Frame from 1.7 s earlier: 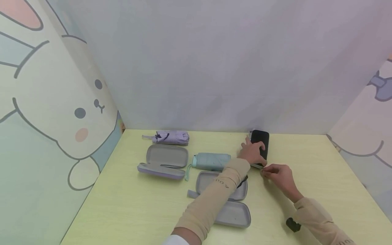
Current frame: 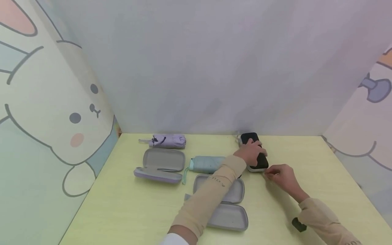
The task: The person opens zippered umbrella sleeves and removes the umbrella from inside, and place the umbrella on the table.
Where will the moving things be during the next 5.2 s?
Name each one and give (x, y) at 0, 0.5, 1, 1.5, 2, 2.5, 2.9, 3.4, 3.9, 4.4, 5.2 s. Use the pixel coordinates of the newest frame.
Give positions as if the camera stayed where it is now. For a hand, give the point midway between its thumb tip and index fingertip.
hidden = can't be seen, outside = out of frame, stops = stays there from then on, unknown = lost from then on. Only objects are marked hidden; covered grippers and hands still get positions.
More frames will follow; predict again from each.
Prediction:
left hand: (264, 160) (265, 161) (265, 161) (267, 161) (267, 161) (269, 162) (268, 159) (245, 154) stops
right hand: (269, 175) (273, 175) (273, 176) (272, 177) (270, 177) (270, 176) (272, 173) (276, 169) (276, 170) (275, 171) (268, 170)

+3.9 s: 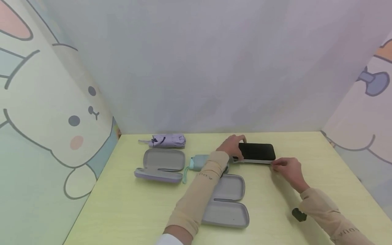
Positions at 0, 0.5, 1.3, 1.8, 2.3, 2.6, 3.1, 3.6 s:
right hand: (276, 167) (275, 167) (268, 167) (266, 167) (258, 166) (253, 166) stops

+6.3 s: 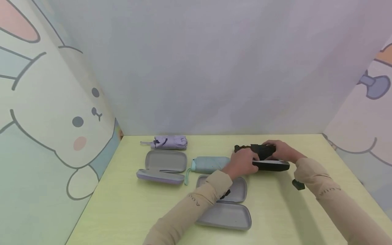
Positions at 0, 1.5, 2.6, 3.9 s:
black folded umbrella: (255, 150) (254, 147) (268, 142) hidden
right hand: (266, 154) (269, 149) (284, 146) unknown

